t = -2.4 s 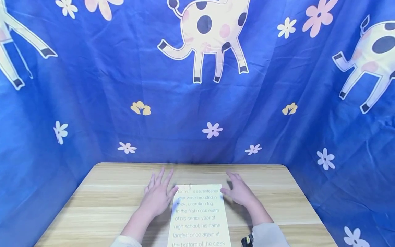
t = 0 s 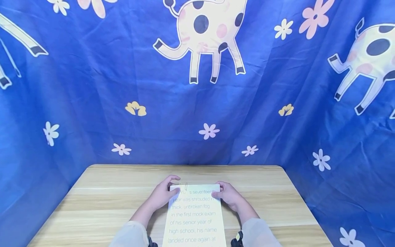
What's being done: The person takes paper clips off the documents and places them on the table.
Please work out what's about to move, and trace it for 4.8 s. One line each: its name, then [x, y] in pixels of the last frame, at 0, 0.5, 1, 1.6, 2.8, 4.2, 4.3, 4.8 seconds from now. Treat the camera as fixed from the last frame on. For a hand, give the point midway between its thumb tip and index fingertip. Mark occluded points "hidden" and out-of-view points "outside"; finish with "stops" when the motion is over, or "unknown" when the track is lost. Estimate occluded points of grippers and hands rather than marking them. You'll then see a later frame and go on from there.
yellow paper clip: hidden hidden hidden [175, 185] [173, 185] [162, 190] stops
left hand: [169, 185] [171, 187] [170, 191] [170, 188] [165, 186] [153, 193] stops

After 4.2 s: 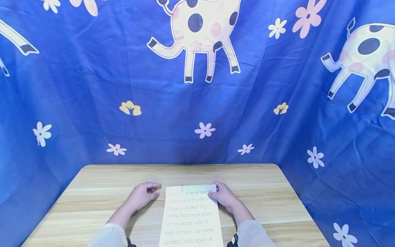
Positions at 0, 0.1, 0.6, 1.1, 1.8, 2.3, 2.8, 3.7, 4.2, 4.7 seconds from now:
left hand: [150, 192] [149, 192] [149, 192] [149, 192] [148, 192] [143, 183] [143, 175] [171, 186] stops

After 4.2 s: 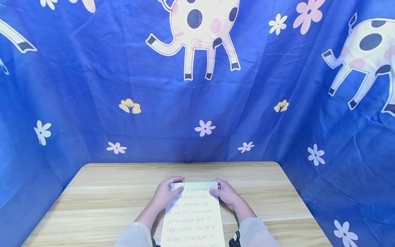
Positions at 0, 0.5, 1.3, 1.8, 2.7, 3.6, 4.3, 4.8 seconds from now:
red paper clip: [184, 183] [184, 185] [184, 184] [184, 185] [183, 185] [181, 183] [174, 179] [163, 180]
left hand: [173, 184] [174, 186] [174, 186] [174, 186] [173, 186] [172, 184] [163, 180] [153, 182]

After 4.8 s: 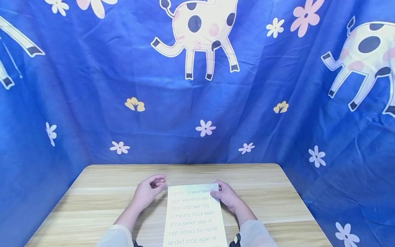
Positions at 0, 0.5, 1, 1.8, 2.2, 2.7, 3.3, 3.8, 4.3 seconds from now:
printed paper document: [194, 217] [195, 217] [191, 210] [191, 209] [191, 210] [191, 210] [191, 210] [190, 211] [191, 213]
red paper clip: [164, 180] [156, 183] [161, 180] [163, 181] stops
left hand: [154, 182] [147, 184] [152, 181] [154, 183] [154, 183] [153, 181] [147, 170] [134, 158] [138, 166]

